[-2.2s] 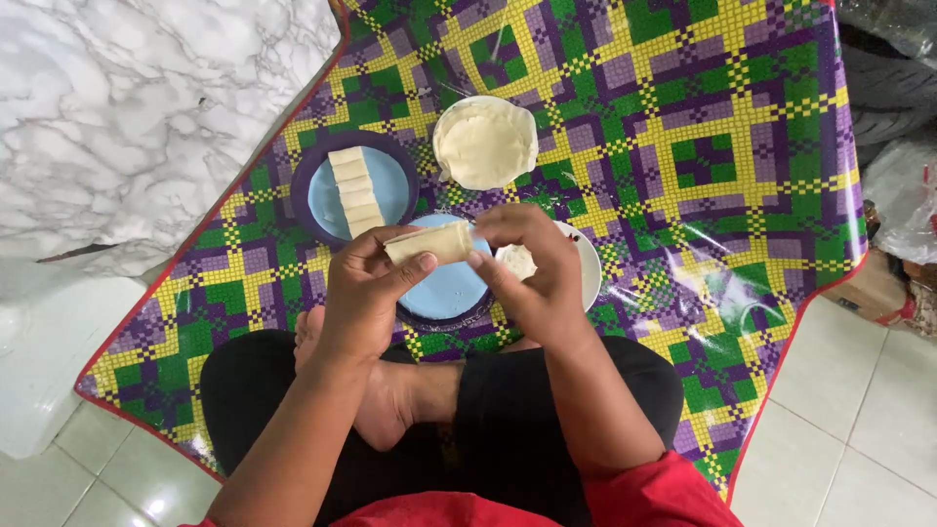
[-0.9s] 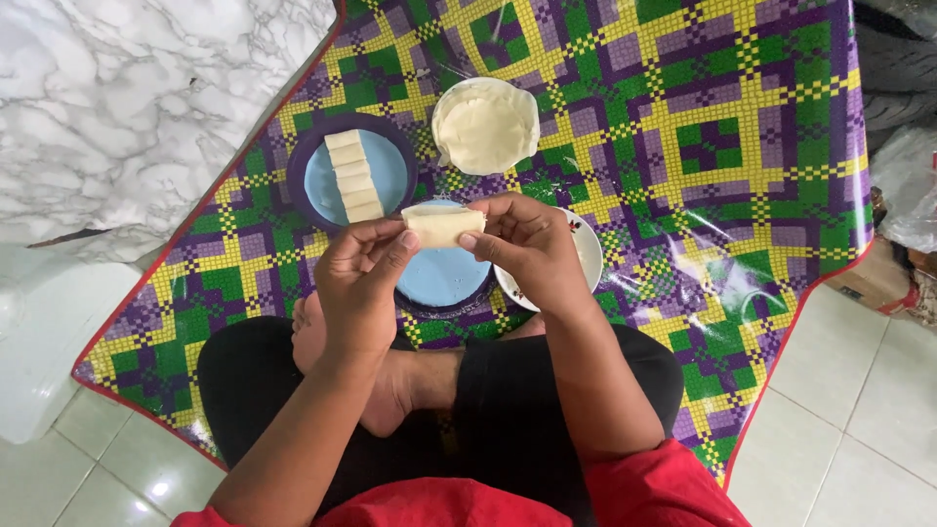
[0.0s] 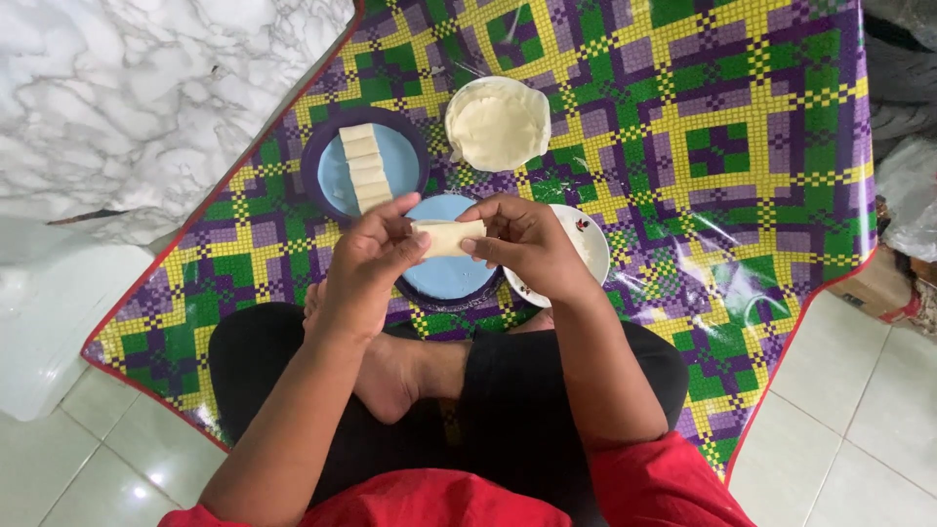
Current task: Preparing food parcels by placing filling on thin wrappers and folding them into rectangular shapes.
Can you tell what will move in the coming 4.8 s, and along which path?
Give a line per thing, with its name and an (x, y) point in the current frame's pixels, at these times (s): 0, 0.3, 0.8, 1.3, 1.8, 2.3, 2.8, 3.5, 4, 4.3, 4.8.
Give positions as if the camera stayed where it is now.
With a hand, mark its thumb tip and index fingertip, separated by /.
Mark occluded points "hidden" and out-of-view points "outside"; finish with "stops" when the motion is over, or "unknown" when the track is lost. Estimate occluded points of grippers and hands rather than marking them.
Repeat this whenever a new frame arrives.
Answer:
folded rectangular food parcel: (448, 239) (409, 236) (325, 235) (325, 200) (345, 170) (354, 180) (354, 187) (353, 195) (334, 208) (338, 216) (341, 220)
purple-rimmed blue plate with a row of parcels: (366, 167) (366, 167) (366, 167) (366, 167) (363, 165) (334, 163) (347, 171) (369, 191) stops
left hand: (431, 236)/(419, 203) (391, 252)/(386, 222) (288, 253)/(280, 222) (271, 204)/(280, 195) (339, 228)/(341, 213) (307, 210)/(265, 182) (317, 218)/(274, 189) (301, 216)/(282, 193) (312, 213)/(320, 206) (304, 214)/(311, 207) (312, 221)/(319, 219)
right hand: (469, 246)/(465, 224) (433, 242)/(427, 217) (350, 239)/(352, 212) (335, 206)/(343, 191) (352, 171)/(360, 163) (363, 179)/(369, 170) (362, 188)/(370, 178) (356, 192)/(366, 186) (333, 199)/(342, 189) (343, 209)/(350, 202) (355, 215)/(351, 206)

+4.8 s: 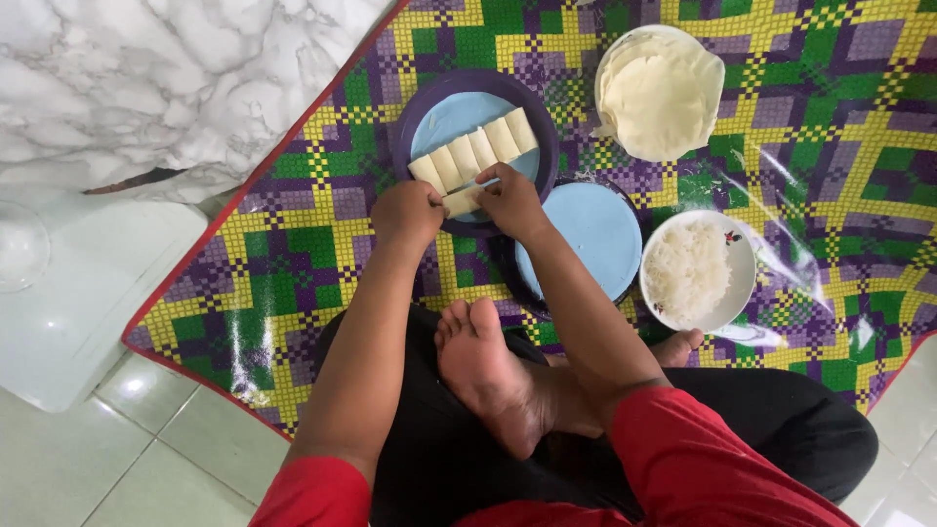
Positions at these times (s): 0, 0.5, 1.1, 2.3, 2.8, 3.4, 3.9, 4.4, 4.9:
left hand: (439, 205)/(443, 200) (439, 207)/(439, 214) (447, 207)/(437, 211) (441, 199)/(441, 186) (439, 193)/(432, 171) (438, 248)/(407, 212) (605, 321)/(612, 250) (614, 348)/(618, 270) (625, 376)/(630, 293)
right hand: (485, 198)/(477, 183) (482, 194)/(477, 180) (486, 206)/(477, 183) (493, 198)/(488, 179) (492, 198)/(487, 183) (623, 291)/(631, 266) (735, 328)/(837, 288) (721, 337)/(822, 290) (709, 347)/(788, 288)

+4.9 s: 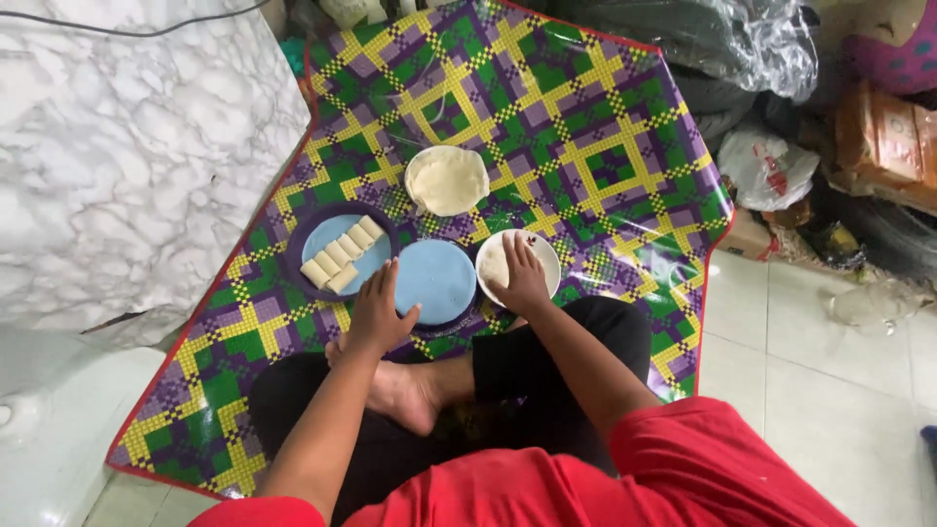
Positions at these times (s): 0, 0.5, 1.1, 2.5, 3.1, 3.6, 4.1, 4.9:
left hand: (419, 307)/(397, 258) (416, 294)/(390, 249) (420, 303)/(386, 251) (420, 300)/(385, 252) (419, 301)/(386, 253) (421, 303)/(394, 253) (433, 278)/(416, 245) (444, 209)/(438, 197)
right hand: (485, 284)/(503, 233) (488, 278)/(510, 229) (486, 278)/(507, 227) (482, 284)/(501, 231) (482, 284)/(500, 232) (482, 274)/(502, 226) (489, 247)/(504, 218) (476, 226)/(483, 200)

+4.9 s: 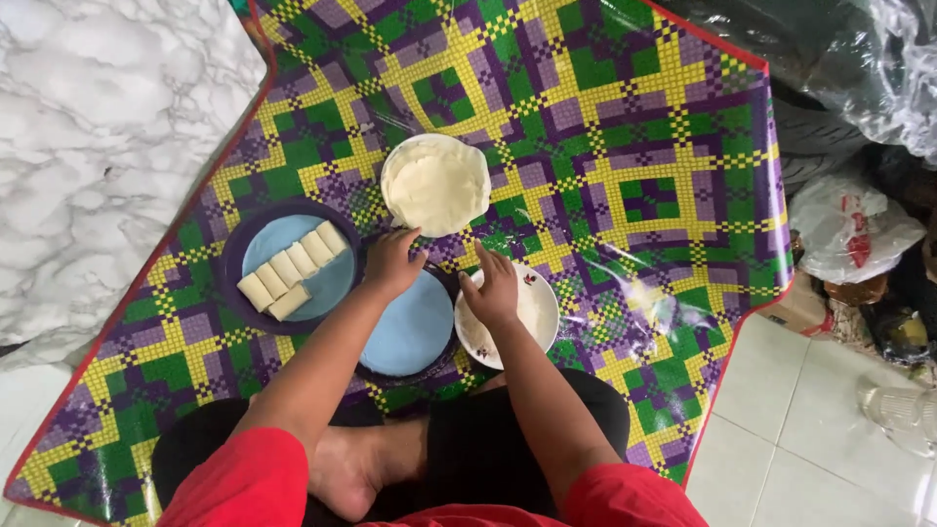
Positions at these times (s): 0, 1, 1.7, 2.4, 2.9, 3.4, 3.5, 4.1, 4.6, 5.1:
thin round wrapper: (438, 186) (442, 192) (447, 269) (430, 275) (429, 277) (422, 274) (423, 270) (426, 254) (400, 331) (442, 299)
left hand: (423, 250)/(419, 228) (421, 263)/(443, 219) (427, 286)/(424, 278) (387, 284)/(383, 285) (378, 286)/(376, 286) (384, 285)/(382, 287) (389, 288)/(385, 289) (394, 306)/(388, 298) (338, 323)/(389, 282) (406, 315)/(410, 288)
right hand: (462, 275)/(476, 241) (464, 272)/(497, 221) (495, 260)/(495, 261) (487, 286)/(489, 280) (483, 288)/(483, 279) (479, 284)/(480, 279) (477, 282)/(479, 279) (480, 278)/(478, 269) (474, 300)/(450, 269) (476, 286)/(468, 261)

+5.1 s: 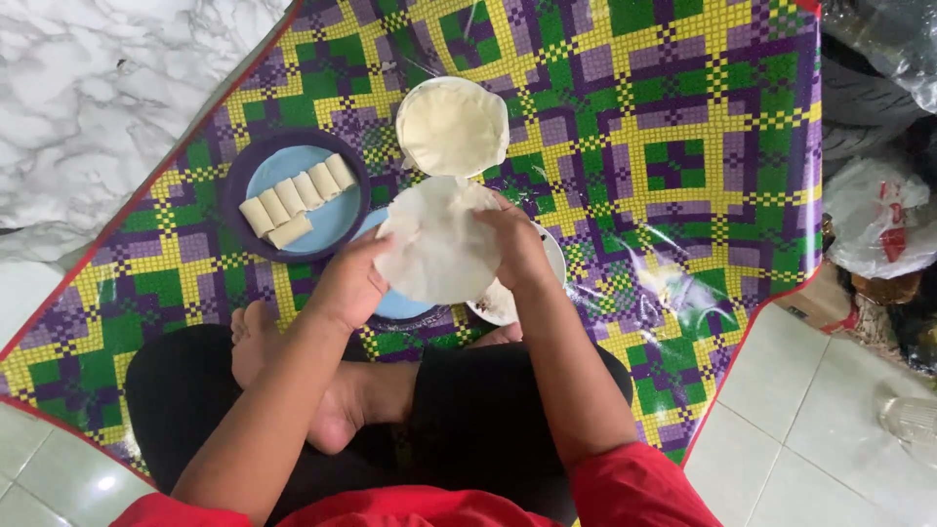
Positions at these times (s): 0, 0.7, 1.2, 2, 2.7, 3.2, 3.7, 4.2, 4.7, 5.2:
thin round wrapper: (439, 242) (441, 222) (438, 248) (413, 222) (390, 227) (389, 242) (396, 250) stops
left hand: (396, 232)/(404, 210) (381, 222)/(393, 211) (406, 228)/(414, 228) (366, 209)/(372, 200) (340, 219)/(348, 218) (353, 232)/(358, 234) (357, 247)/(355, 246) (355, 251)/(355, 243) (351, 235)/(359, 230) (349, 235)/(357, 228)
right hand: (475, 215)/(469, 190) (478, 204)/(477, 188) (465, 211)/(465, 195) (466, 223)/(463, 191) (440, 226)/(441, 202) (435, 245)/(430, 225) (440, 251)/(435, 232) (441, 254)/(435, 238) stops

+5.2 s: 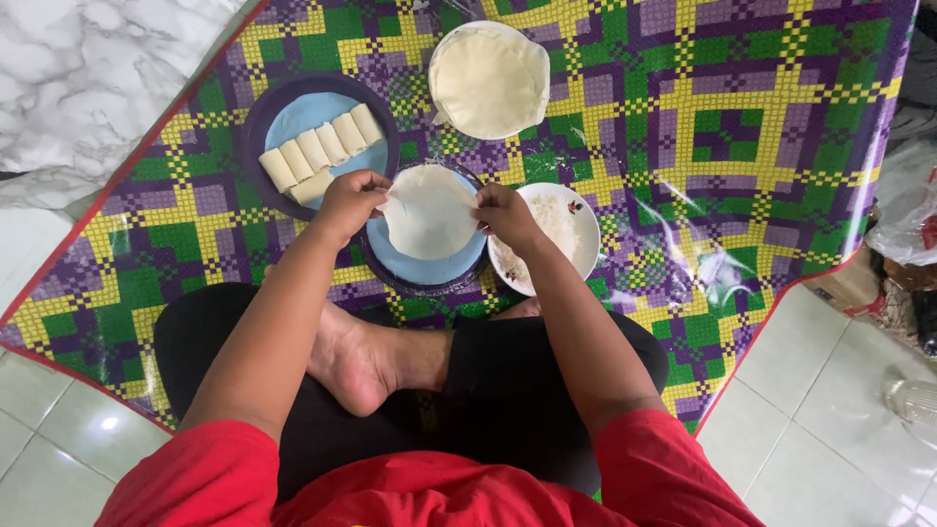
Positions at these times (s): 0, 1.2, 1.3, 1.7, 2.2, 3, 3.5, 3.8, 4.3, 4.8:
left hand: (383, 194)/(390, 187) (377, 215)/(380, 205) (376, 216)/(379, 206) (374, 221)/(381, 206) (377, 223)/(378, 211) (379, 218)/(378, 211) (379, 219)/(378, 214) (370, 191)/(364, 192) (389, 195)/(388, 189) (424, 227)/(422, 184)
right hand: (472, 212)/(474, 205) (477, 225)/(471, 212) (475, 225)/(472, 211) (474, 226)/(472, 209) (476, 226)/(471, 210) (478, 221)/(473, 205) (477, 223)/(473, 202) (477, 211)/(489, 177) (474, 213)/(481, 168) (455, 225)/(447, 183)

